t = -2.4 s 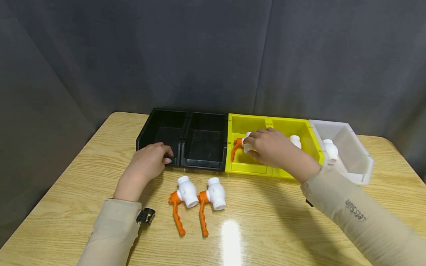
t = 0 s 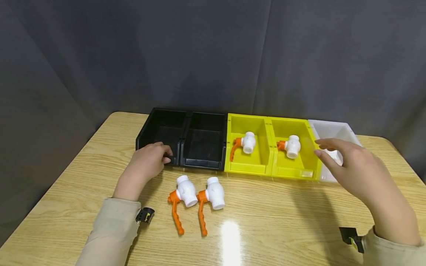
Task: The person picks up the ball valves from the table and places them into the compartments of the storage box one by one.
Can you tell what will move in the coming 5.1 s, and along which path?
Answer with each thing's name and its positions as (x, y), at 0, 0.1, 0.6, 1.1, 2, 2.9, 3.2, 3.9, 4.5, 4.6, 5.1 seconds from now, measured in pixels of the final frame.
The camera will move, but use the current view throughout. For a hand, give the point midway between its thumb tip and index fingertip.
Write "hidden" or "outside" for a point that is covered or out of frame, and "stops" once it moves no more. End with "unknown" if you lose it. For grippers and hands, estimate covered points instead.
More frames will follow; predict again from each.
left hand: (174, 157) (174, 157) (174, 157) (173, 158) (174, 158) (172, 145) (172, 144) (200, 173) (221, 190) (225, 191) (227, 196)
right hand: (310, 148) (315, 147) (330, 147) (325, 161) (324, 173) stops

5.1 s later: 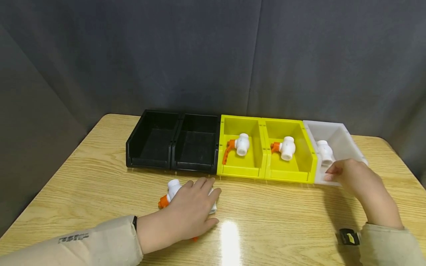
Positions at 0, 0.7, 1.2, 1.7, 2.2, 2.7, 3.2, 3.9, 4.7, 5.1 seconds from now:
white ball valve with orange handle: (205, 202) (205, 201) (206, 203) (208, 203) (206, 192) (202, 172) (203, 157) (201, 141) (204, 137) (201, 137)
left hand: (219, 200) (216, 195) (216, 200) (220, 199) (217, 186) (210, 163) (212, 155) (210, 140) (213, 137) (209, 136)

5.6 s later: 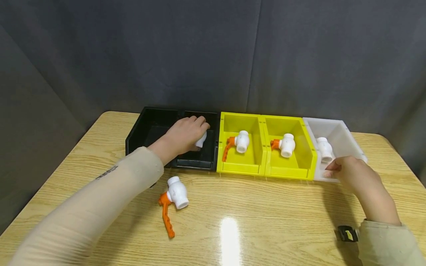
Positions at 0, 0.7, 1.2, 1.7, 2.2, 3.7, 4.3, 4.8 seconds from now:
left hand: (205, 139) (208, 143) (207, 144) (207, 142) (207, 139) (190, 174) (187, 181) (188, 184)

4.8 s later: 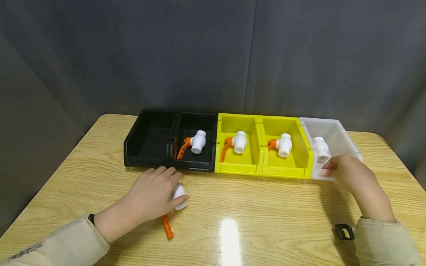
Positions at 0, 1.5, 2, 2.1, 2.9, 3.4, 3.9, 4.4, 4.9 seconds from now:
left hand: (187, 185) (187, 193) (189, 194) (189, 194) (189, 195) (189, 195) (189, 195) (190, 194) (186, 191)

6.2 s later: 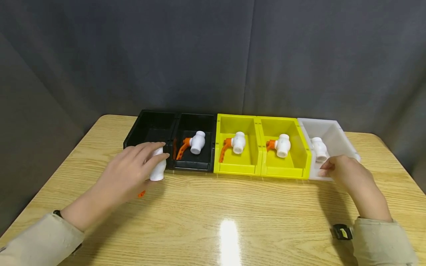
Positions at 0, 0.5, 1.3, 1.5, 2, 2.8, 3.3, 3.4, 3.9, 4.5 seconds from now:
white ball valve with orange handle: (153, 168) (149, 150) (149, 136) (150, 134) (149, 128) (152, 132) (155, 137) (155, 137) (154, 139) hidden
left hand: (166, 165) (162, 151) (162, 138) (163, 136) (163, 130) (164, 134) (166, 137) stops

